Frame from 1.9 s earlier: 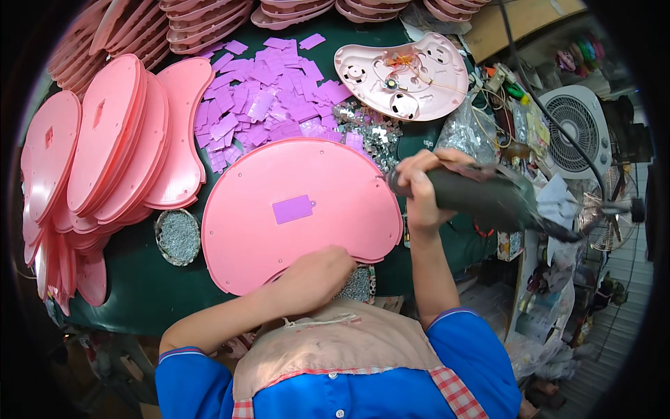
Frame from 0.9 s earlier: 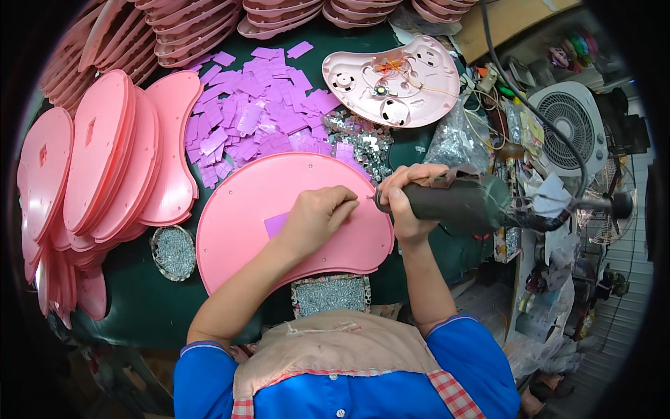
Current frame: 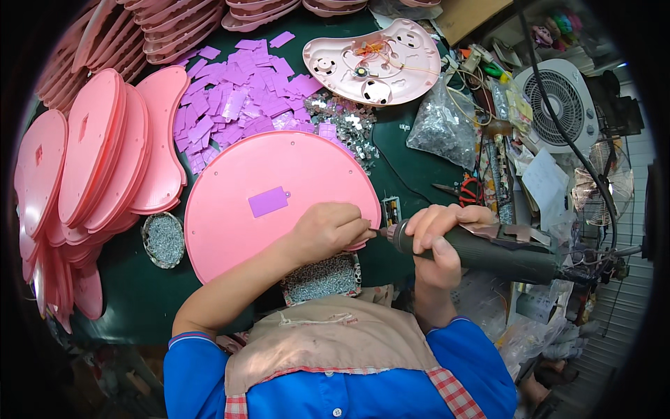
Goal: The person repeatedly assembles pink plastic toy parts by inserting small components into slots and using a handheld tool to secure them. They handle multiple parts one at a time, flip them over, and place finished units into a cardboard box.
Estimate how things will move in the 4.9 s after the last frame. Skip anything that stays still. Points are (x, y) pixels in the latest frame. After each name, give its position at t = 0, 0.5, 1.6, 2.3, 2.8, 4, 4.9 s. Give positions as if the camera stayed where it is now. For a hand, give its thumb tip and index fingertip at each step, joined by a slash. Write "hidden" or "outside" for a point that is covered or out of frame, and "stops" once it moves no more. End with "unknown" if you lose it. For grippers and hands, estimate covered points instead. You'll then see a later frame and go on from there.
black electric screwdriver: (479, 251) (453, 242) (470, 94) stops
assembled pink toy with purple cover: (278, 202) (278, 202) (200, 372) hidden hidden (214, 330) (214, 330)
pale pink toy shell with wiring: (373, 63) (373, 63) (375, 62) (308, 27) (258, 220) (277, 207) (277, 207)
pink back panel with battery slot: hidden hidden (37, 168) (37, 167) (41, 170) (163, 74) (139, 142)
stack of pink back panels: hidden hidden (43, 181) (42, 182) (46, 183) (134, 116) (102, 150)
left hand: (367, 235)/(363, 227) (322, 187)/(315, 165) (191, 373)/(186, 379) (33, 186)/(24, 204) (30, 182)/(31, 177) (206, 70)/(184, 59) (112, 209)/(101, 216)
right hand: (432, 237)/(467, 212) (398, 227)/(430, 209) (362, 57)/(361, 44) (328, 69)/(326, 65) (336, 242)/(311, 240) (349, 98)/(333, 106) (275, 183)/(272, 187)

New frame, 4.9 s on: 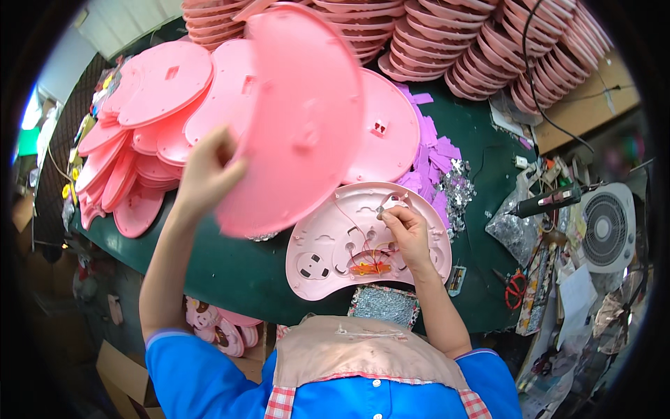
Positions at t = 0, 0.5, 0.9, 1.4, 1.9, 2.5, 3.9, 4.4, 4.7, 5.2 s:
pink back panel with battery slot: (296, 124) (325, 205) (339, 205) (321, 205) (288, 214) (300, 214) (349, 246) (331, 246) (324, 224) (326, 223)
left hand: (240, 161)/(227, 160) (298, 272)/(307, 217) (308, 269)/(315, 204) (296, 259)/(316, 203) (268, 241)/(279, 199) (299, 270)/(298, 216) (289, 245)/(291, 221) (297, 250)/(309, 241) (292, 224)/(305, 217) (292, 222)/(307, 212)
right hand: (383, 217)/(377, 218) (330, 228)/(330, 240) (338, 231)/(338, 241) (332, 249)/(336, 249) (329, 238)/(333, 209) (336, 235)/(335, 244) (462, 228)/(465, 225) (459, 223)/(465, 221) (463, 243)/(473, 233) (569, 276)/(563, 276)

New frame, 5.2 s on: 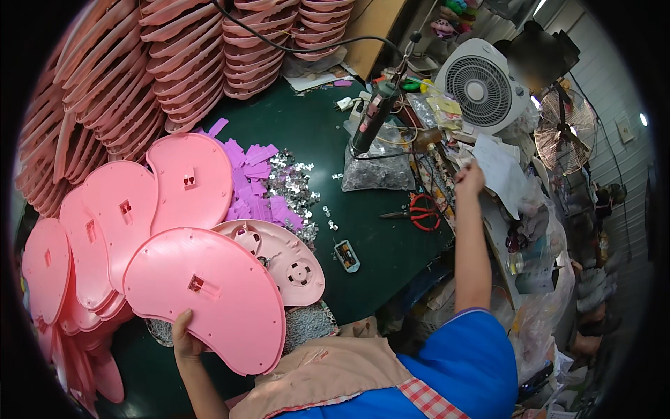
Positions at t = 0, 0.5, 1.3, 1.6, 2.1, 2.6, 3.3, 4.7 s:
pink back panel with battery slot: (211, 293) (208, 296) (198, 281) (209, 279) (203, 284) (171, 266) (191, 283) (216, 259)
small metal battery contact: hidden hidden (327, 213) (238, 298) hidden hidden (225, 268) hidden
left hand: (186, 313)/(195, 294) (183, 314)/(192, 296) (176, 303)/(186, 285) (205, 313)/(211, 298) (205, 304)/(210, 286) (196, 279)/(202, 269) (220, 308)/(216, 287) (218, 275)/(227, 255)
right hand: (473, 158)/(467, 163) (454, 159)/(450, 165) (330, 222)/(331, 216) (276, 257)/(269, 253) (247, 322)/(234, 318) (259, 343)/(259, 335) (235, 275)/(233, 268) (343, 254)/(354, 229)

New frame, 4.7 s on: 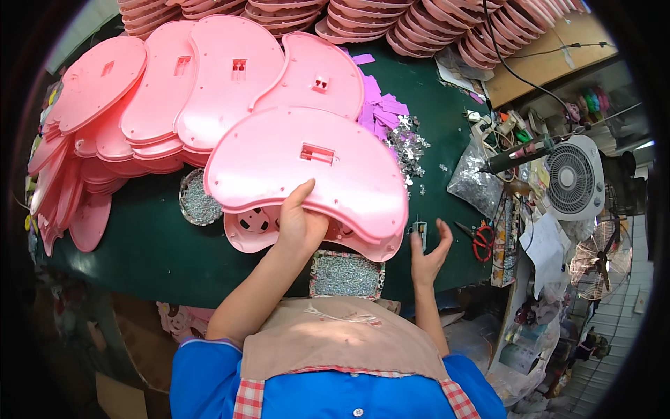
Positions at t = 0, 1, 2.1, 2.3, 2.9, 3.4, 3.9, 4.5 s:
pink back panel with battery slot: (309, 168) (308, 159) (322, 202) (323, 206) (318, 207) (318, 209) (304, 200) (304, 200)
purple battery cover: hidden hidden hidden hidden hidden hidden (327, 202) (337, 192)
small blue battery tester: (419, 236) (383, 157) (442, 230) stops
left hand: (309, 182)/(322, 171) (285, 239)/(310, 255) (292, 166)/(273, 144) (313, 161)/(296, 142) (357, 144)/(340, 149) (287, 160)/(275, 156) (298, 225)/(271, 180) (308, 223)/(302, 192)
right hand: (417, 235)/(438, 221) (378, 166)/(381, 153) (363, 150)/(373, 173) (363, 152)/(373, 173) (386, 137)/(390, 146) (400, 146)/(405, 129) (337, 200)/(338, 192) (346, 227)/(350, 189)

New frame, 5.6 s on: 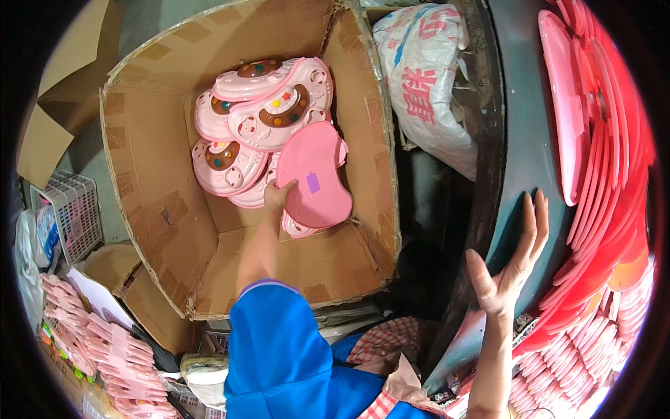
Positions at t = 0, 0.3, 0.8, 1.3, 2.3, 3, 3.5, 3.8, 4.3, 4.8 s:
assembled pink toy with purple cover: (314, 178) (297, 214) (265, 235) (265, 235) (265, 235) hidden hidden hidden hidden hidden
purple battery cover: hidden hidden hidden hidden hidden (484, 380) (477, 392) stops
assembled pink toy: (339, 150) (339, 150) (339, 150) (336, 133) (290, 273) hidden hidden hidden hidden hidden
left hand: (296, 182)/(288, 177) (266, 243)/(267, 224) (312, 164)/(302, 164) (317, 151)/(327, 154) (315, 243)/(312, 233) (474, 369)/(495, 361) (418, 400)/(431, 399) (420, 400)/(426, 402) (438, 409)/(444, 409) (447, 412)/(452, 413)
right hand: (468, 252)/(528, 196) (471, 252)/(529, 202) (469, 260)/(532, 204) (466, 267)/(532, 213) (443, 330)/(488, 287) outside (466, 418)/outside outside outside outside

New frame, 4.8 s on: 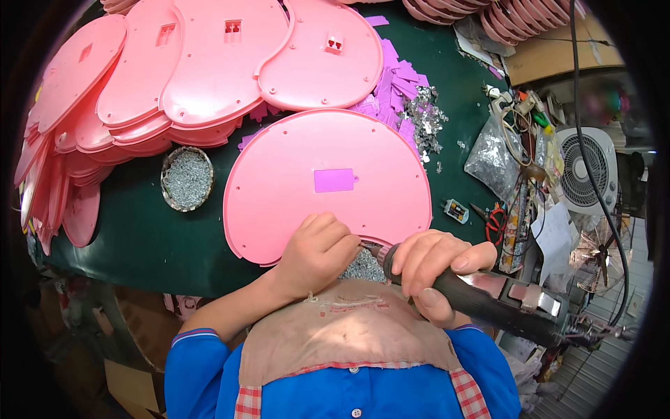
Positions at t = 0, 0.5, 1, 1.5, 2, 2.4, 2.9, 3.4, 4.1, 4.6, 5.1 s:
black electric screwdriver: (479, 293) (450, 196) (431, 188) (307, 138) (325, 127) (329, 149) (297, 217) (220, 203) (216, 288) (238, 268) (315, 283)
pink back panel with battery slot: (329, 183) (329, 183) (329, 183) (329, 183) (325, 188) (323, 190) (311, 186) stops
left hand: (352, 249)/(356, 243) (346, 206)/(337, 201) (326, 197)/(321, 188) (291, 178)/(278, 176) (288, 119)/(277, 126) (293, 124)/(282, 125) (283, 199)/(270, 190) (195, 176)/(188, 179) (259, 235)/(245, 234) (263, 255)/(251, 254) (266, 234)/(232, 202)
right hand: (403, 290)/(457, 260) (385, 185)/(408, 172) (365, 214)/(415, 159) (281, 146)/(299, 105) (288, 131)/(311, 86) (294, 141)/(318, 104) (285, 215)/(314, 141) (230, 199)/(224, 160) (246, 270)/(238, 223) (249, 268)/(224, 246) (298, 267)/(311, 217)

